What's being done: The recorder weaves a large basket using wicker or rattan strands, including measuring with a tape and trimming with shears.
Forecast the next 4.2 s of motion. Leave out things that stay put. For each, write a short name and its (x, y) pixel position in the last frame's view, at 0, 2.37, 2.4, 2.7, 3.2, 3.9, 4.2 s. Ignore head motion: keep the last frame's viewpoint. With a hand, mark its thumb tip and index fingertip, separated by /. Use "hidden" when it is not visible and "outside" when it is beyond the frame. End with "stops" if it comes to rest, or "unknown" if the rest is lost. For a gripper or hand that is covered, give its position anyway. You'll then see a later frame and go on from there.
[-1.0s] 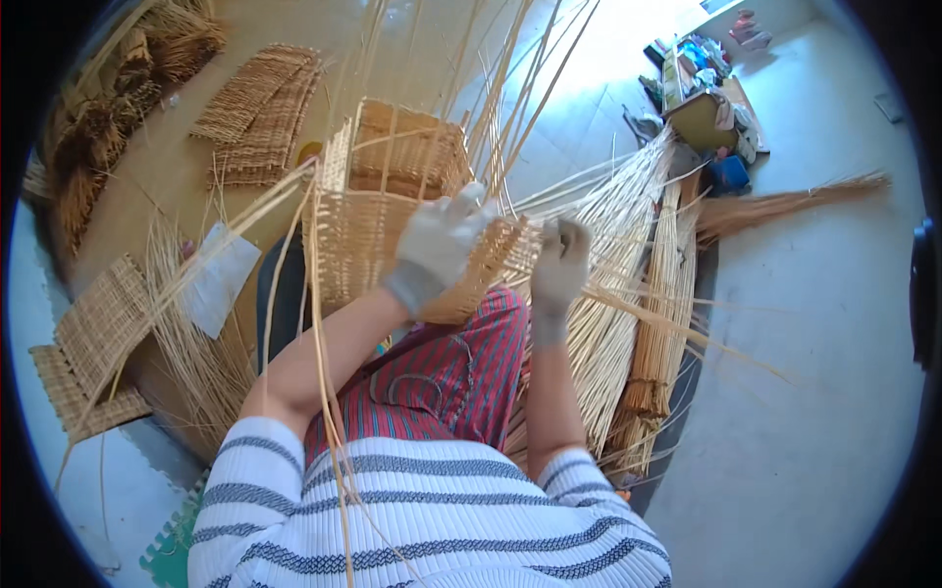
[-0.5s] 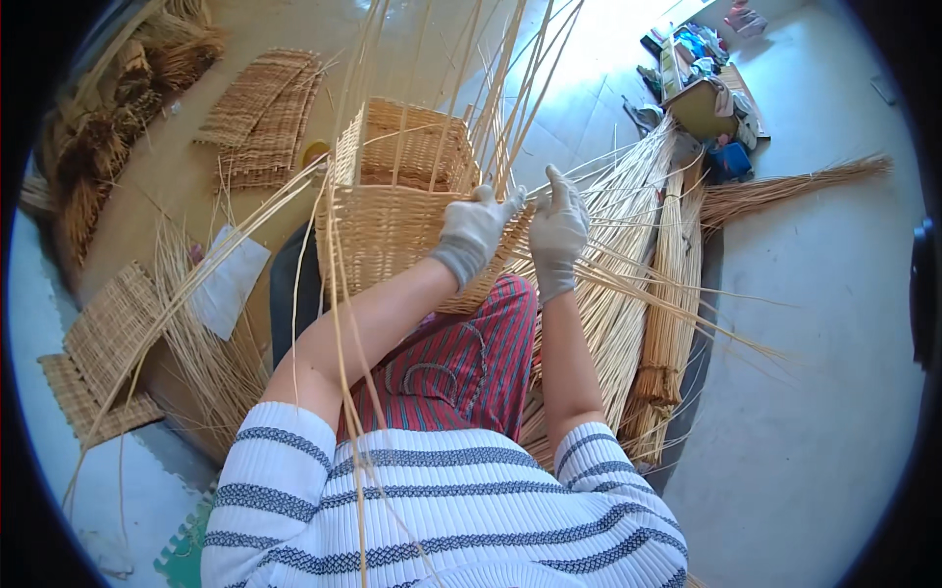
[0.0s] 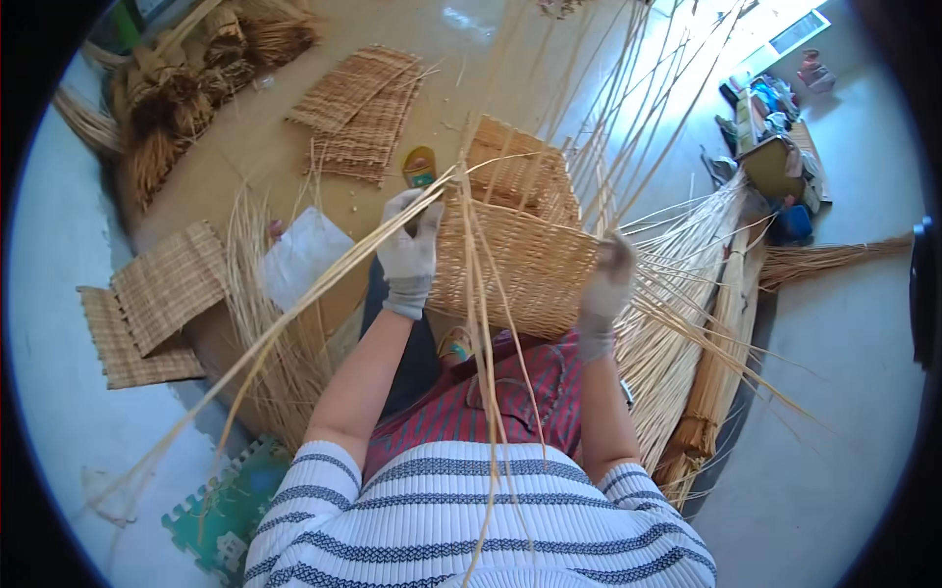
woven wicker basket: (515, 243) (533, 236) (533, 237) (526, 227) (532, 232) (522, 227) (520, 231)
left hand: (448, 210)/(440, 204) (527, 205)/(522, 162) (528, 205)/(522, 163) (564, 252)/(589, 212) (561, 260)/(574, 227) (438, 231)/(430, 218) (481, 245)/(502, 194)
right hand: (604, 249)/(606, 231) (574, 161)/(598, 127) (575, 162)/(604, 129) (626, 227)/(628, 216) (692, 316)/(698, 305) (498, 259)/(489, 242) (534, 169)/(547, 141)

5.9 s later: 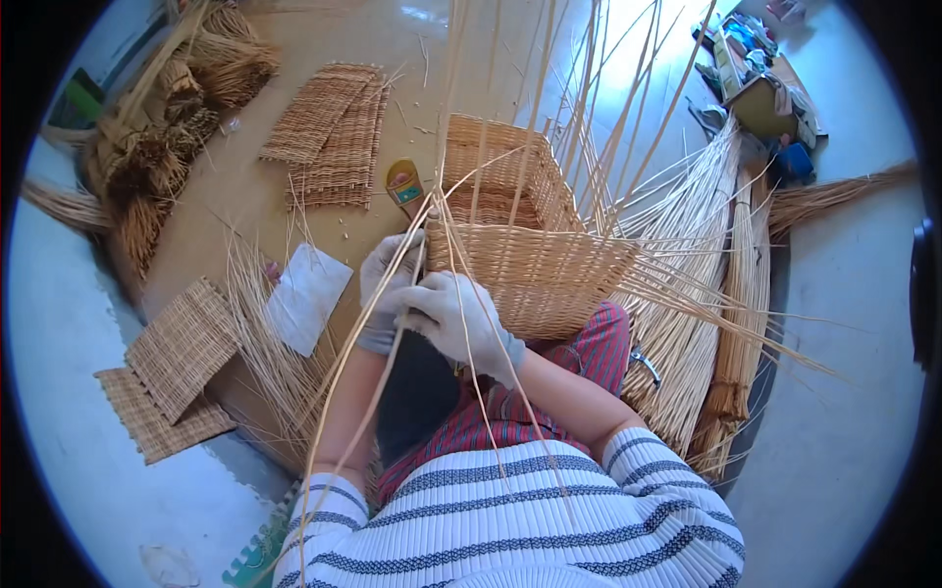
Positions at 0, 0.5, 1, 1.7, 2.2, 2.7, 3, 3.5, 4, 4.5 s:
left hand: (417, 255)/(417, 233) (453, 234)/(449, 214) (442, 238)/(428, 224) (567, 254)/(583, 207) (560, 265)/(572, 233) (434, 251)/(416, 219) (433, 242)/(421, 219) (434, 244)/(428, 232) (473, 263)/(484, 215) (538, 259)/(557, 216)
right hand: (411, 317)/(404, 296) (509, 214)/(515, 190) (571, 242)/(567, 234) (613, 220)/(628, 199) (675, 285)/(675, 269) (437, 127)/(455, 142) (454, 150)/(445, 138) (528, 209)/(513, 195) (553, 180)/(577, 143) (642, 225)/(669, 195)

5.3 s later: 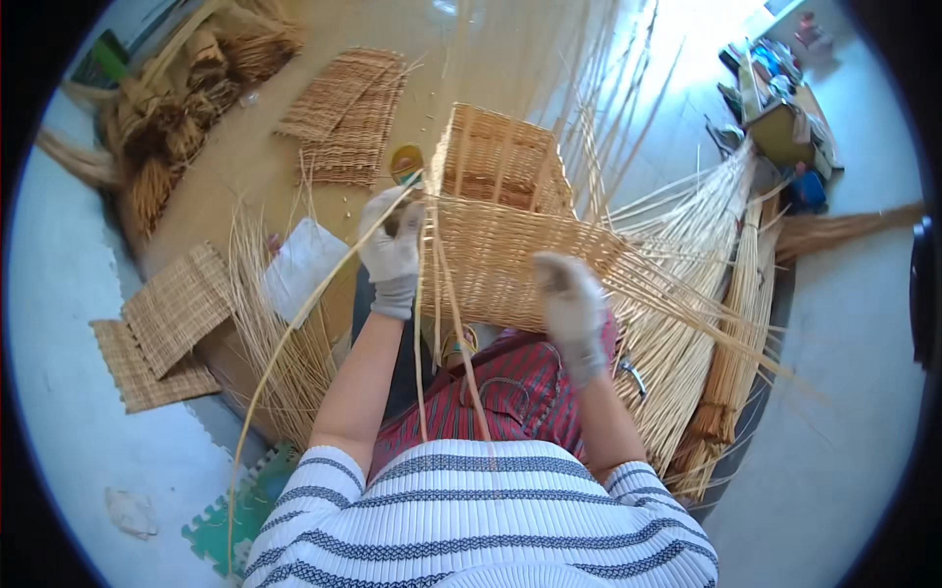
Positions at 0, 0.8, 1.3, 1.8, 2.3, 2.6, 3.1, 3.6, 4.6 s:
woven wicker basket: (503, 228) (493, 215) (497, 218) (504, 225) (497, 221) (494, 228) (482, 221) (489, 218) (487, 227)
left hand: (422, 206)/(410, 202) (432, 203)/(439, 191) (432, 206)/(422, 191) (505, 199)/(495, 157) (545, 239)/(579, 213) (443, 218)/(431, 207) (438, 208)/(422, 188) (445, 208)/(432, 181) (446, 207)/(437, 187)
right hand: (553, 274)/(548, 257) (520, 217)/(522, 205) (565, 241)/(562, 232) (594, 201)/(604, 185) (651, 265)/(656, 234) (481, 293)/(472, 277) (462, 255)/(484, 201) (441, 237)/(449, 211) (489, 181)/(480, 173)

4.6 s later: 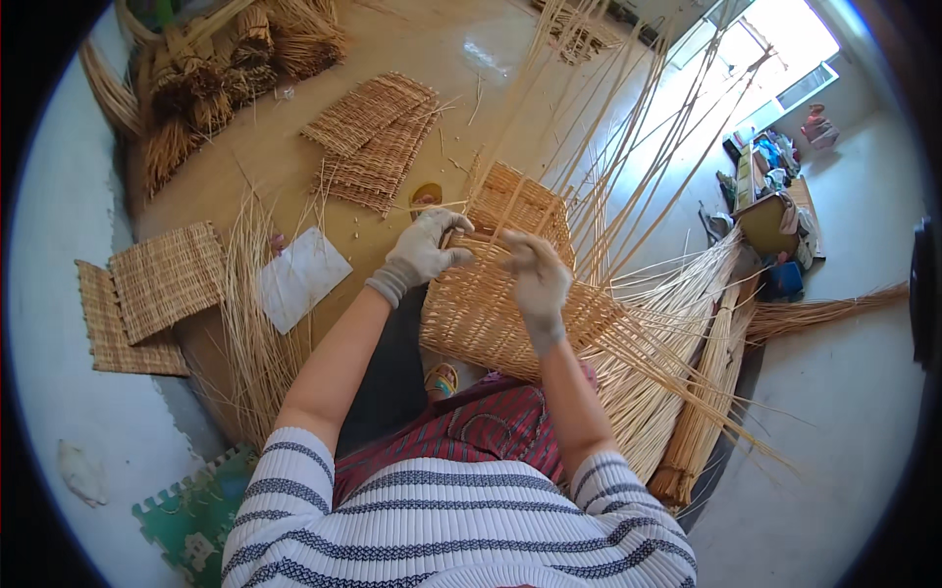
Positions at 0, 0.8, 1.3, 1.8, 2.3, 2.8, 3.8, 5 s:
left hand: (471, 251)/(466, 230) (517, 287)/(553, 257) (532, 290)/(546, 264) (467, 243)/(467, 216) (464, 240)/(474, 233) (469, 236)/(467, 226) (470, 249)/(465, 222) (497, 246)/(467, 226)
right hand: (521, 236)/(514, 227) (598, 277)/(601, 261) (527, 320)/(536, 289) (440, 257)/(429, 235) (500, 288)/(496, 271) (555, 269)/(561, 258) (444, 308)/(442, 282) (529, 287)/(547, 260)

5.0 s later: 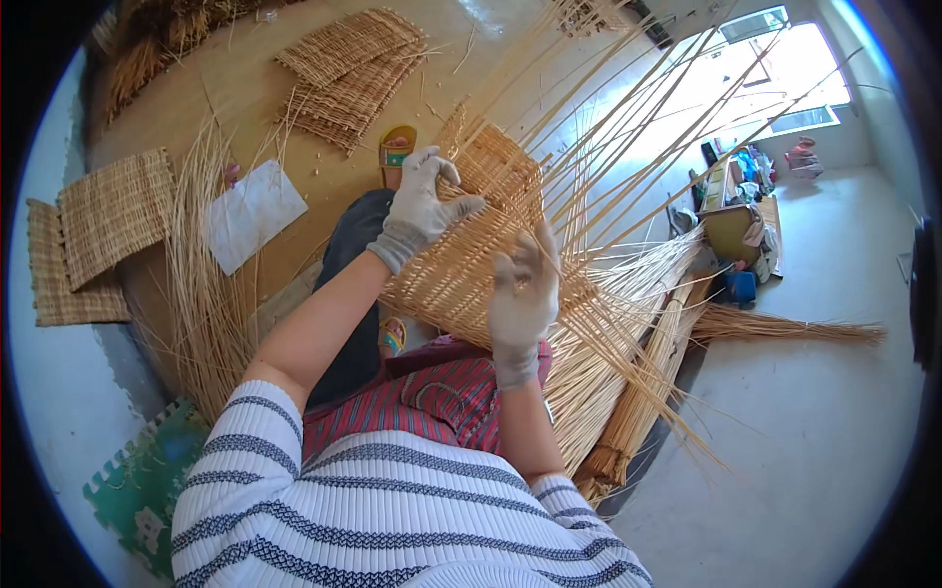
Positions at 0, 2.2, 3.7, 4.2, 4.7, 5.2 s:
woven wicker basket: (478, 243) (492, 272) (480, 201) (504, 224) stops
blue tape measure: hidden hidden hidden hidden (431, 376) (455, 361)
left hand: (477, 204)/(448, 177) (448, 202)/(496, 149) (476, 112)/(443, 55) (494, 161)/(487, 111) (569, 206)/(594, 181) (498, 427)/(508, 380)
right hand: (511, 255)/(534, 229) (499, 196)/(544, 158) (413, 276)/(418, 266) (379, 318)/(377, 303) (426, 384)/(428, 358) (479, 420)/(486, 401)

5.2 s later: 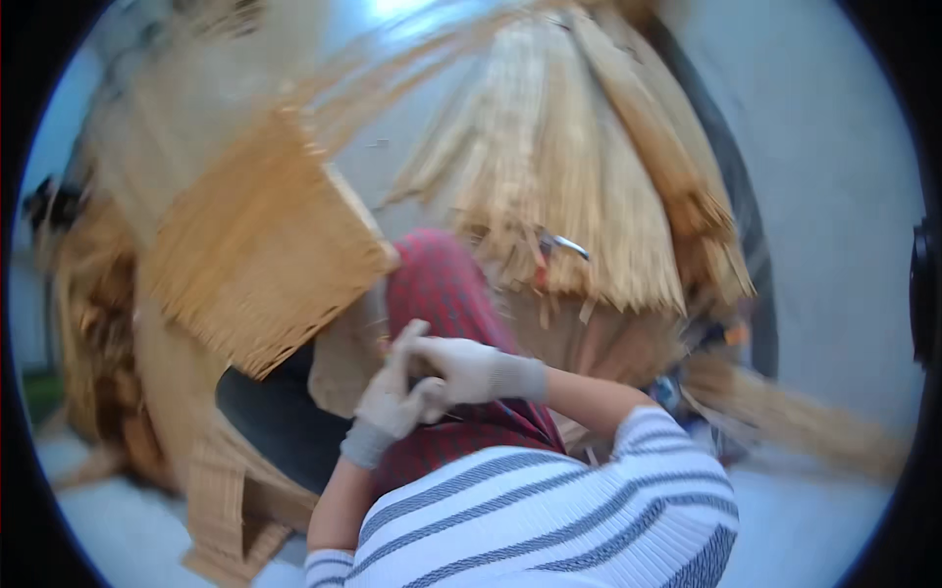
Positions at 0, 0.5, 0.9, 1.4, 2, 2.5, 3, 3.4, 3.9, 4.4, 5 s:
woven wicker basket: (268, 243) (268, 243) (268, 243) (268, 243) (268, 243) (268, 243) (286, 261) (262, 321) (265, 312) (270, 300) (273, 301)
blue tape measure: (357, 368) (361, 336) (359, 302) (407, 316) (370, 367) (351, 361) (367, 377) hidden hidden hidden hidden
red-handled pruning shears: (551, 247) (548, 248) (551, 246) (551, 267) (498, 308) (484, 275) (471, 290) (159, 338) (171, 306) (180, 285) (207, 254)
left hand: (443, 380)/(416, 323) (334, 299)/(360, 300) (323, 266)/(353, 266) (374, 283)/(386, 276) (339, 336)/(358, 333) (315, 336)/(327, 328) (333, 341)/(348, 341) (206, 350)/(193, 347) (200, 319)/(197, 329) (216, 300)/(214, 308) (239, 277)/(234, 278)
right hand: (423, 391)/(416, 366) (561, 252)/(569, 235) (572, 253)/(574, 248) (554, 286)/(536, 285) (478, 330)/(491, 272) (479, 268)/(482, 239) (468, 300)/(469, 274) (246, 286)/(176, 238) (206, 249)/(183, 238) (219, 213)/(192, 216) (247, 180)/(233, 179)

